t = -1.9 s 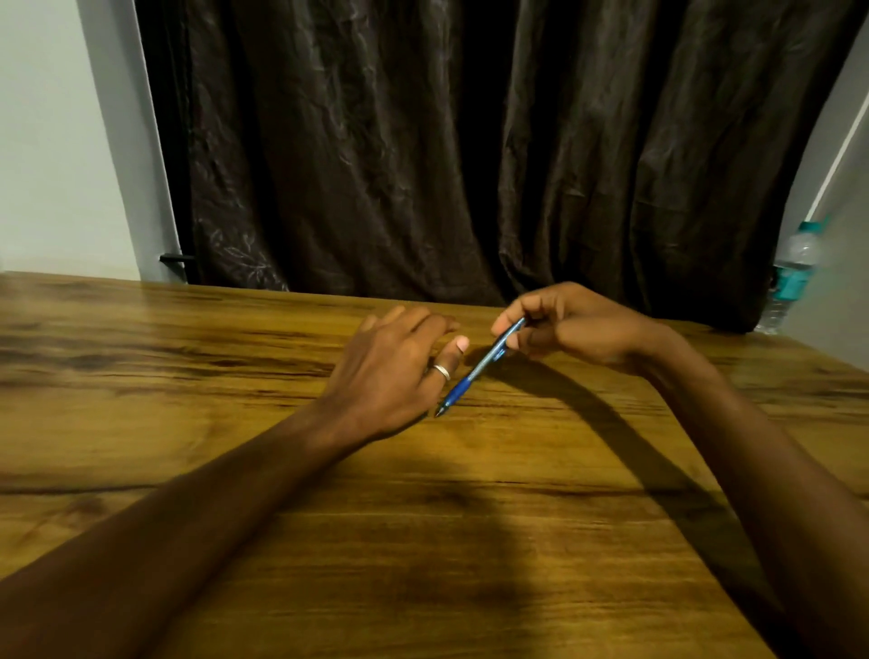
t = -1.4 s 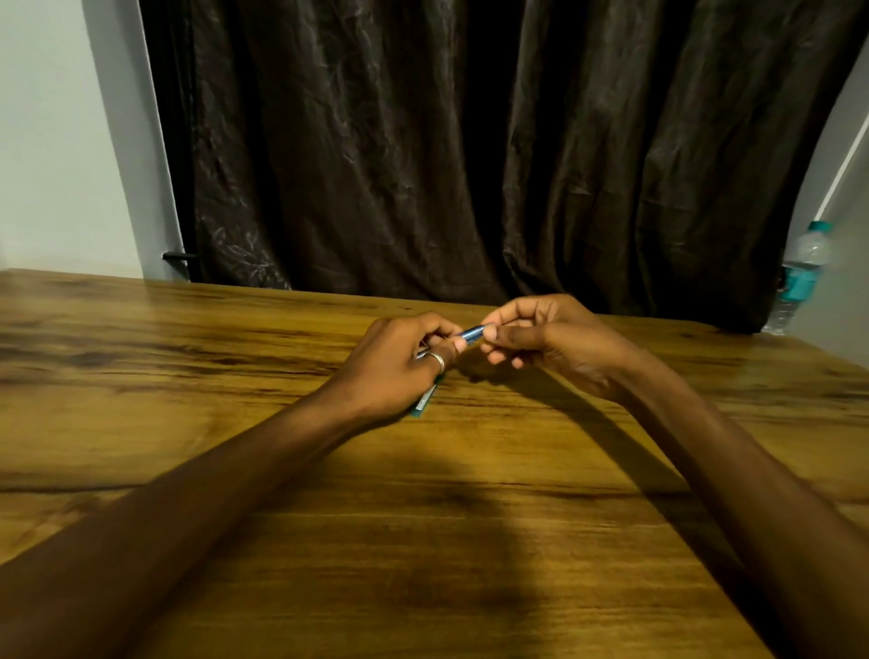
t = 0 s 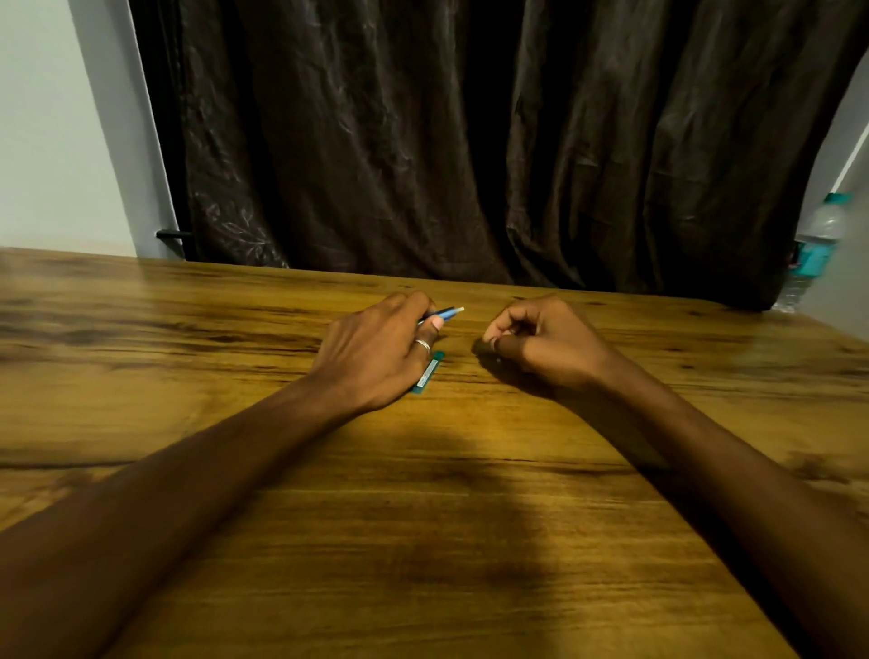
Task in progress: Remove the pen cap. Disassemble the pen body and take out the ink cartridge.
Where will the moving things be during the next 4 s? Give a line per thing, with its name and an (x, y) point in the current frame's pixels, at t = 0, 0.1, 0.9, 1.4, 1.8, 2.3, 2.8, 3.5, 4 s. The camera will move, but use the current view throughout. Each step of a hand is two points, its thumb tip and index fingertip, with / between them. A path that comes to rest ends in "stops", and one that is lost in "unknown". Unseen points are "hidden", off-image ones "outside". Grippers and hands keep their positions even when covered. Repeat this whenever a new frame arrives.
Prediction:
blue mechanical pencil: (425, 321) (426, 322) (422, 318) (426, 328) (422, 335) stops
small dark blue pencil cap: (492, 345) (485, 367) (510, 379) (510, 379) (510, 379) (510, 379) hidden hidden hidden
tiny white pencil eraser: (460, 310) (460, 309) (467, 303) (477, 315) (502, 322) (491, 368) stops
left hand: (437, 317)/(432, 313) (438, 317)/(433, 313) (439, 311)/(447, 311) (447, 320)/(454, 322) (443, 326)/(449, 326) (444, 328)/(448, 323) (442, 325)/(443, 321) (450, 355)/(421, 352) (435, 350)/(415, 362)
right hand: (491, 354)/(483, 355) (490, 368)/(479, 368) (497, 301)/(489, 304) (478, 318)/(475, 316) (499, 330)/(494, 330) (490, 372)/(485, 368) (495, 354)/(486, 349) (490, 331)/(482, 337) (465, 349)/(460, 351)

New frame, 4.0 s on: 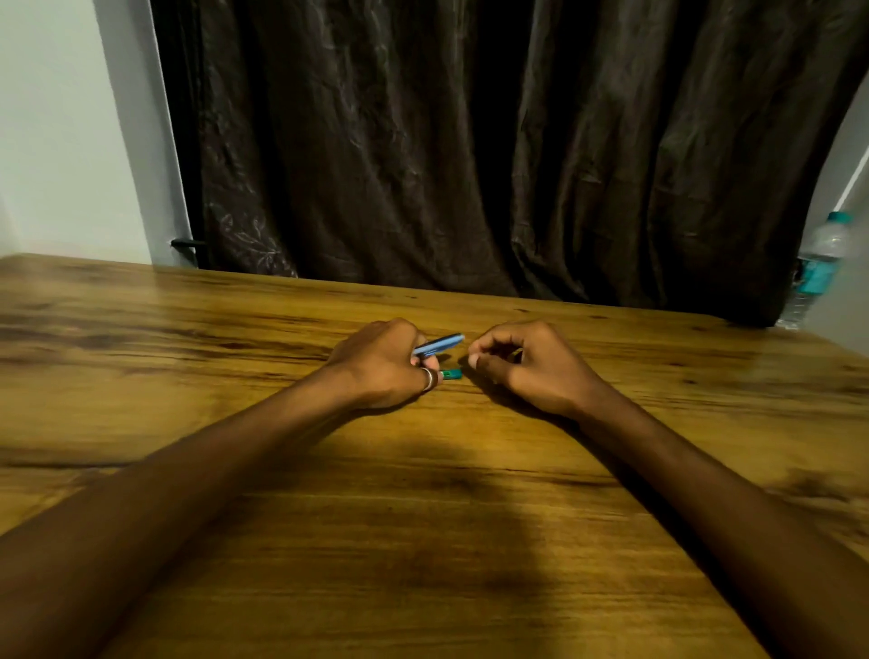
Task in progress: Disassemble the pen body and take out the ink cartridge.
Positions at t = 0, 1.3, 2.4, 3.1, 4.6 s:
blue mechanical pencil: (424, 351) (419, 329) (412, 325) (413, 295) (405, 299)
green lead refill tube: (434, 376) (434, 358) (429, 342) (427, 317) (438, 329)
small green tube cap: (455, 374) (489, 314) (460, 372) stops
left hand: (441, 363)/(421, 374) (450, 349)/(444, 350) (441, 337)/(439, 339) (442, 313)/(448, 297) (435, 330)/(441, 326)
right hand: (470, 361)/(465, 364) (496, 314)/(489, 303) (467, 334)/(457, 320) (459, 337)/(454, 321) (469, 334)/(467, 323)

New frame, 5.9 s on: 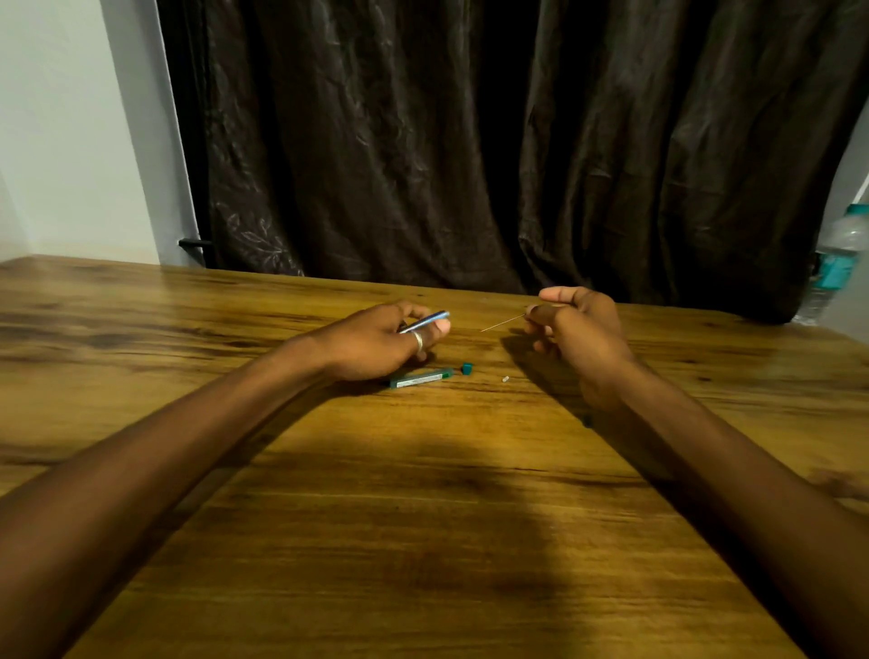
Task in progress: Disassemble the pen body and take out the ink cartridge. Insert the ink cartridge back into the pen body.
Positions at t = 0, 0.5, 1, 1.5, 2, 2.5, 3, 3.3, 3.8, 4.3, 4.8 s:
blue mechanical pencil: (413, 327) (419, 331) (428, 335) (429, 333) (432, 335) (433, 334) (434, 334) (435, 335) (431, 333) (415, 353) (416, 325)
green lead refill tube: (422, 379) (422, 379) (422, 379) (422, 379) (422, 379) (422, 379) (422, 379) (422, 379) (422, 379) (427, 379) (439, 347)
small green tube cap: (466, 368) (466, 368) (466, 368) (466, 368) (466, 368) (466, 368) (466, 368) (466, 368) (466, 368) (464, 369) (471, 332)
thin pencil lead: (504, 322) (501, 311) (486, 303) (484, 304) (470, 315) hidden hidden hidden hidden hidden hidden
left hand: (450, 323)/(444, 328) (435, 317)/(455, 304) (438, 323)/(465, 314) (442, 325)/(472, 314) (446, 330)/(465, 315) (447, 327)/(465, 312) (445, 326)/(463, 309) (447, 325)/(465, 311) (455, 340)/(465, 318) (441, 379)/(440, 357) (445, 351)/(442, 326)
right hand: (533, 309)/(539, 289) (529, 296)/(536, 274) (517, 288)/(525, 268) (513, 290)/(522, 269) (486, 308)/(492, 288) (472, 319)/(476, 303) (492, 308)/(491, 296) (498, 315)/(494, 306) (494, 344)/(488, 347) (468, 369)/(455, 357) (478, 333)/(471, 324)

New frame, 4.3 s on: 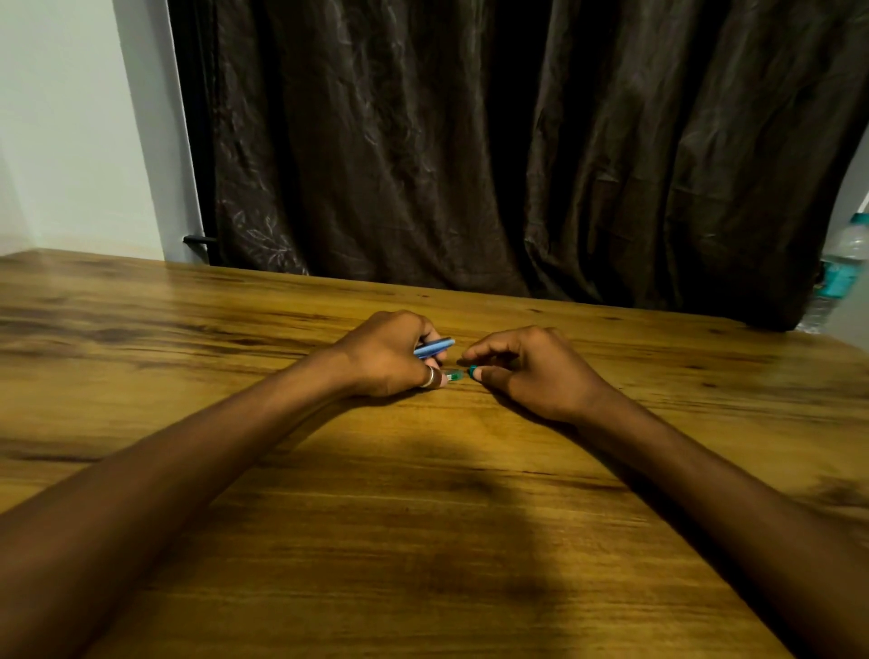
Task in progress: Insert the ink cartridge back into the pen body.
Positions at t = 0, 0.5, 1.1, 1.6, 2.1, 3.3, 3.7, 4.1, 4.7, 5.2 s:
blue mechanical pencil: (422, 353) (424, 325) (419, 319) (420, 320) (421, 321) (437, 329) (447, 339) (452, 341) (451, 347) (449, 348)
green lead refill tube: (434, 380) (447, 348) (445, 343) (446, 346) (447, 347) (459, 376) stops
tiny white pencil eraser: (513, 382) (513, 382) (513, 382) (513, 382) (513, 382) (512, 382) (510, 333) (494, 323) (491, 331) (491, 333)
small green tube cap: (471, 371) (480, 333) (479, 333) (478, 332) (470, 340) (482, 373) stops
left hand: (448, 380)/(447, 359) (453, 352)/(450, 327) (452, 345)/(449, 318) (452, 346)/(450, 318) (450, 350)/(450, 319) (470, 321)/(463, 328) (467, 326)/(482, 318) (472, 331)/(486, 324) (470, 338)/(485, 332) (471, 343)/(483, 335)
right hand: (475, 371)/(462, 358) (486, 335)/(479, 325) (486, 336)/(480, 325) (486, 334)/(478, 323) (483, 342)/(474, 330) (515, 376)/(506, 371) (513, 338)/(510, 335) (501, 327)/(497, 307) (497, 333)/(501, 309) (497, 336)/(503, 313)

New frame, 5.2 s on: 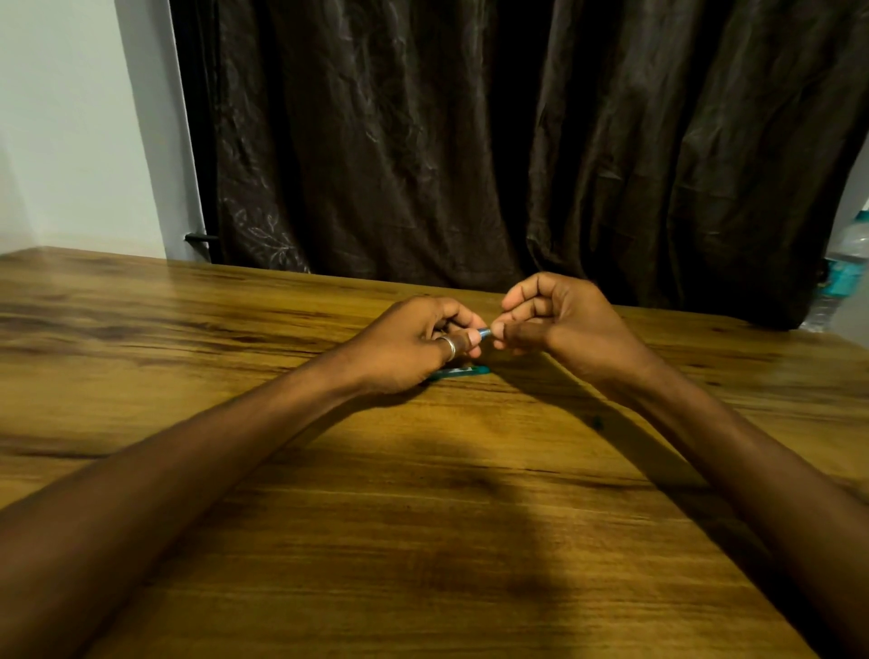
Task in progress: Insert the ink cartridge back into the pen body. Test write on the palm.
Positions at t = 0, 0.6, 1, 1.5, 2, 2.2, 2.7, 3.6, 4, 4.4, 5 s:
blue mechanical pencil: (451, 345) (457, 344) (459, 354) (454, 353) (457, 345) (457, 345) (460, 346) (502, 337) (534, 338) (557, 334) (558, 334)
small dark blue pencil cap: (597, 423) (597, 423) (600, 424) (541, 334) (509, 324) (497, 325) (495, 330) hidden hidden hidden hidden
tiny white pencil eraser: (493, 330) (500, 331) (503, 349) (495, 342) (496, 327) hidden hidden hidden hidden hidden hidden
left hand: (473, 340)/(485, 332) (476, 338)/(489, 330) (482, 352)/(492, 348) (476, 346)/(487, 340) (475, 332)/(487, 325) (474, 335)/(489, 327) (475, 338)/(481, 315) (501, 358)/(510, 374) (503, 300)/(531, 380) (498, 309)/(541, 400) (492, 293)/(542, 397)
right hand: (499, 333)/(505, 309) (517, 340)/(513, 320) (606, 419)/(582, 407) (548, 329)/(539, 330) (513, 329)/(506, 316) (503, 331)/(497, 318) (500, 334)/(496, 319) (543, 273)/(505, 292) (578, 256)/(557, 292) (596, 255)/(578, 294) (591, 264)/(577, 294)

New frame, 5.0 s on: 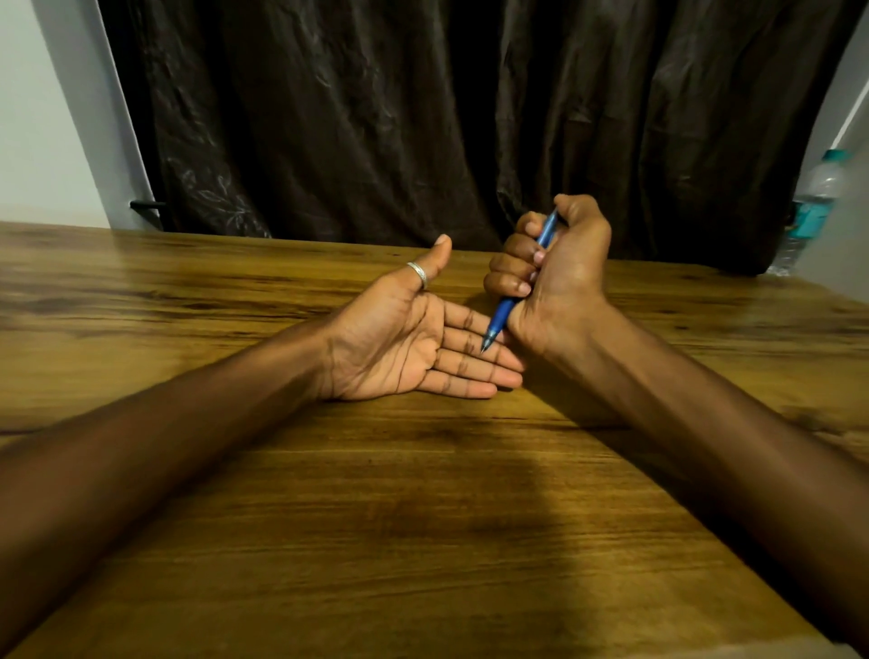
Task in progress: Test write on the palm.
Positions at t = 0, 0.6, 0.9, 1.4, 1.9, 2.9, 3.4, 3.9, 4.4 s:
left hand: (450, 238)/(508, 346) (453, 237)/(508, 343) (453, 238)/(509, 347) (452, 239)/(509, 343) (456, 241)/(511, 345) (474, 260)/(512, 344) (482, 395)/(523, 335) (493, 383)/(522, 337) (499, 367)/(520, 343)

